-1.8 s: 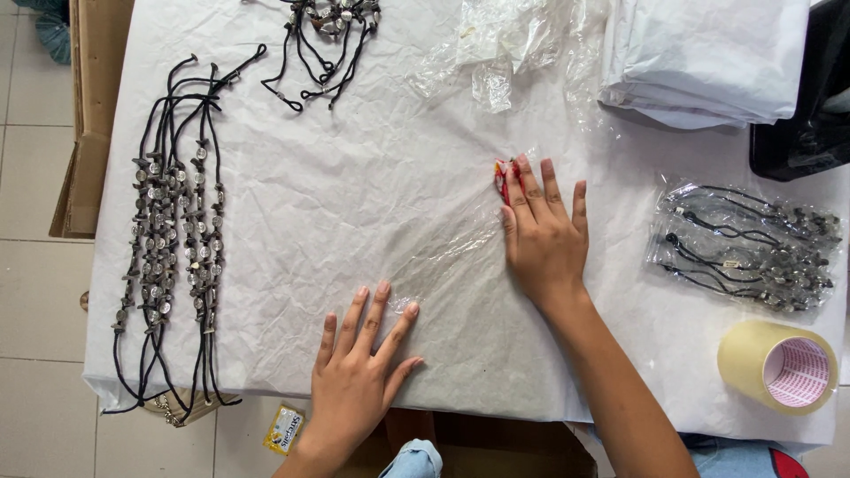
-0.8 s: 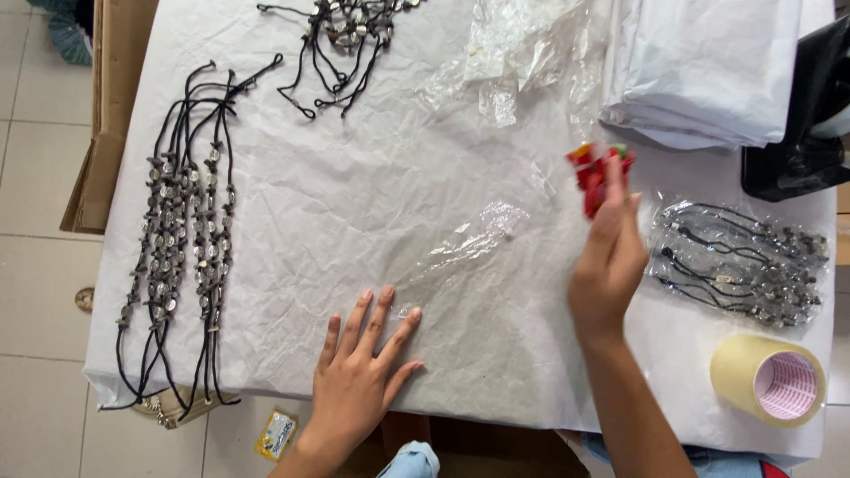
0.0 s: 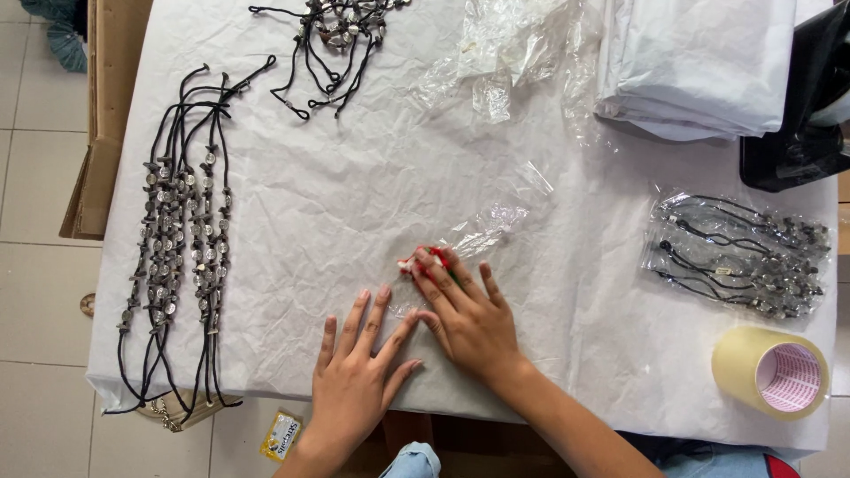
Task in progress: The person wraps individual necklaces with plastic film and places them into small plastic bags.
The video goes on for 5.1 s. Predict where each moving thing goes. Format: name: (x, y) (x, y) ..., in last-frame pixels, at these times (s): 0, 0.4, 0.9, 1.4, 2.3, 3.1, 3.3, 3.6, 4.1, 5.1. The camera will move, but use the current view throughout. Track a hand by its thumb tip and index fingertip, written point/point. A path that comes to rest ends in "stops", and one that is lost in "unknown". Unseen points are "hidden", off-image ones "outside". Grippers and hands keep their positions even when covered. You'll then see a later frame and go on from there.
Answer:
crumpled red and green wrapper: (428, 260) (458, 234) (500, 197) (532, 173) (398, 292) (498, 213) (512, 199) (530, 182) (551, 163) (582, 161)
small clear plastic bag: (475, 239) (451, 255) (462, 248) (465, 246) (464, 240) (459, 250) (457, 246) (459, 245) stops
left hand: (420, 359)/(415, 310) (420, 360)/(417, 310) (420, 360)/(416, 309) (420, 360)/(416, 310) (415, 356)/(412, 315) (417, 359)/(416, 312) (417, 357)/(416, 312) (417, 357)/(416, 313) (411, 344)/(409, 309) (394, 310)/(389, 306)
right hand: (416, 310)/(411, 264) (458, 265)/(458, 223) (500, 224)/(504, 185) (528, 195)/(540, 160) (400, 294)/(395, 291) (498, 208)/(498, 199) (511, 194)/(511, 186) (527, 174)/(530, 171) (548, 153)/(551, 151) (590, 147)/(596, 142)

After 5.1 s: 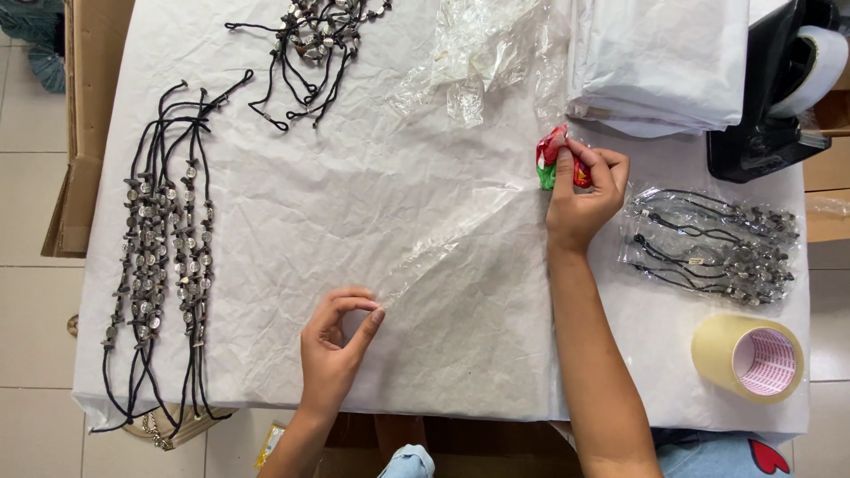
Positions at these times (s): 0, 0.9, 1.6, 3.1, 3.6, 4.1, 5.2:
crumpled red and green wrapper: (558, 159) (377, 289) (410, 260) (511, 193) (538, 183) (662, 35) (647, 22)
small clear plastic bag: (445, 240) (436, 250) (437, 251) (436, 258) (440, 251) (430, 250) (519, 244)
left hand: (380, 313)/(376, 309) (369, 305)/(362, 309) (367, 307)/(366, 306) (364, 306)/(364, 301) (363, 306)/(365, 301) (363, 305)/(364, 298) (346, 321)/(343, 311)
right hand: (564, 146)/(569, 141) (378, 301)/(375, 291) (411, 273)/(407, 259) (514, 202)/(515, 195) (549, 183)/(554, 175) (677, 53)/(692, 25) (485, 293)/(491, 239)

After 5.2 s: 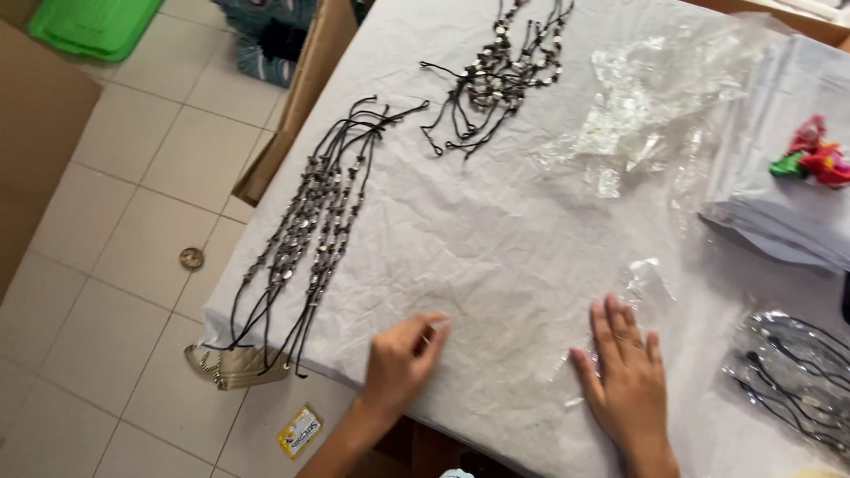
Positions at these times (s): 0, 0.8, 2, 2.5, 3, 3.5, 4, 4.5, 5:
small clear plastic bag: (624, 319) (625, 335) (610, 350) stops
black cord necklace with silver beads: (340, 239) (326, 251) (498, 270) (523, 251) (521, 257) (518, 264) (505, 269) (491, 311) (495, 314)
left hand: (445, 331)/(444, 321) (337, 260)/(325, 263) (424, 279)/(437, 266) (431, 239)/(440, 231) (419, 230)/(426, 221) (388, 225)/(396, 216) (369, 224)/(377, 213) (355, 247)/(361, 242) (429, 200)/(434, 171)
right hand: (574, 354)/(596, 305) (607, 360)/(622, 326) (575, 294)/(555, 285) (609, 290)/(598, 279) (625, 302)/(612, 289) (646, 309)/(640, 305) (675, 323)/(663, 316) (671, 345)/(669, 350) (626, 269)/(627, 241)

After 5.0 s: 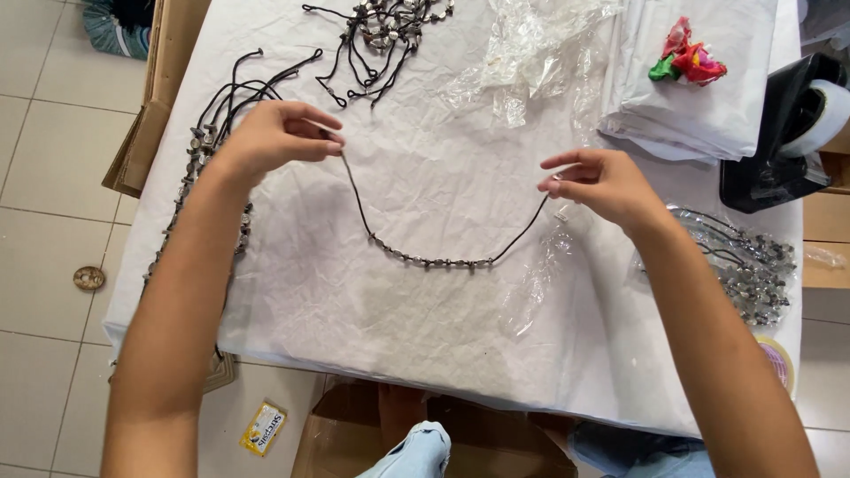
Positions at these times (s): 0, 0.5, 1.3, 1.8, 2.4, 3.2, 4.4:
left hand: (340, 155)/(340, 124) (432, 152)/(429, 135) (464, 162)/(465, 144) (465, 168)/(469, 154) (465, 162)/(469, 152) stops
right hand: (545, 192)/(542, 165) (492, 174)/(494, 155) (470, 163)/(479, 141) (467, 165)/(473, 145) (468, 160)/(471, 147) (474, 151)/(475, 144) (474, 153)/(478, 150)

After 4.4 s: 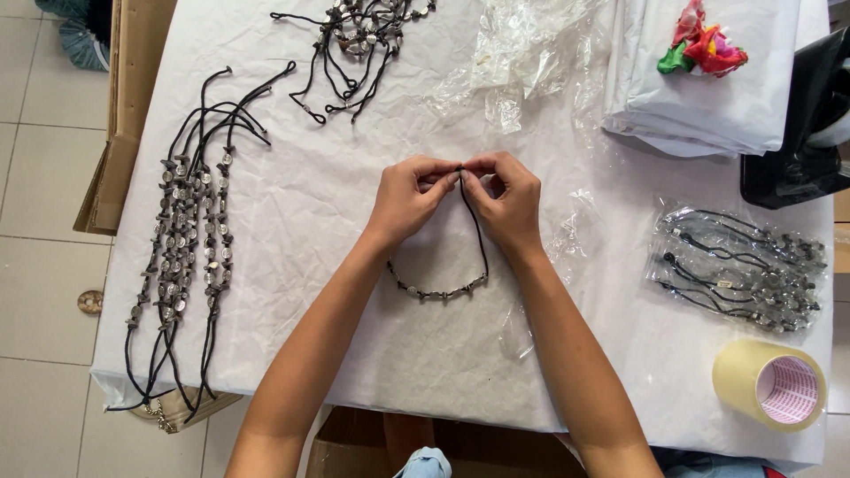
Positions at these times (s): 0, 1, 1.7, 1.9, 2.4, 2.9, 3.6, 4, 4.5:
black cord necklace with silver beads: (438, 293) (440, 295) (440, 296) (440, 296) (451, 282) (458, 271) (454, 268) (444, 287) (465, 187)
left hand: (454, 173)/(459, 162) (455, 174)/(456, 167) (456, 177)/(449, 164) (467, 196)/(463, 162) (470, 246)/(490, 221) (464, 269)/(484, 204) (458, 272)/(473, 260) (454, 298)/(450, 267) (413, 319)/(383, 260)
right hand: (462, 170)/(465, 167) (466, 176)/(465, 173) (462, 169)/(462, 165) (471, 152)/(471, 146) (497, 119)/(495, 119) (515, 105)/(511, 103) (533, 110)/(526, 103) (504, 130)/(499, 123) (584, 154)/(584, 140)

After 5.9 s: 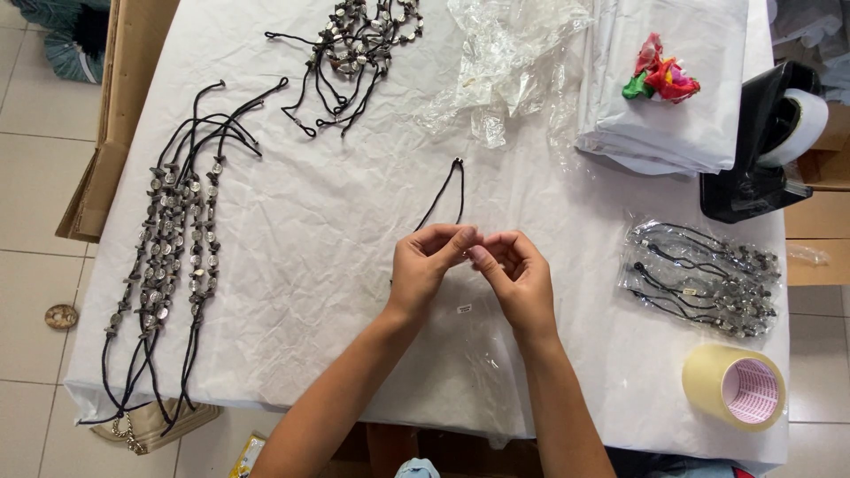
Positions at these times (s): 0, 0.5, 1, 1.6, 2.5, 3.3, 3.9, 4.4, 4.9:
small clear plastic bag: (478, 343) (458, 342) (354, 276) (336, 284) (346, 288) (357, 293) stops
black cord necklace with silver beads: (444, 199) (444, 199) (444, 199) (412, 310) (409, 309) (413, 318) (417, 316) stops
left hand: (478, 226)/(475, 228) (477, 241)/(471, 247) (419, 225)/(415, 224) (409, 216)/(406, 217) (422, 235)/(418, 233) (425, 252)/(422, 250) (426, 245)/(426, 245) stops
right hand: (472, 249)/(482, 242) (474, 238)/(479, 234) (479, 174)/(482, 171) (454, 170)/(451, 165) (485, 174)/(478, 165) (483, 180)/(474, 171) (492, 176)/(482, 173) (502, 173)/(489, 173) (497, 173)/(491, 170)

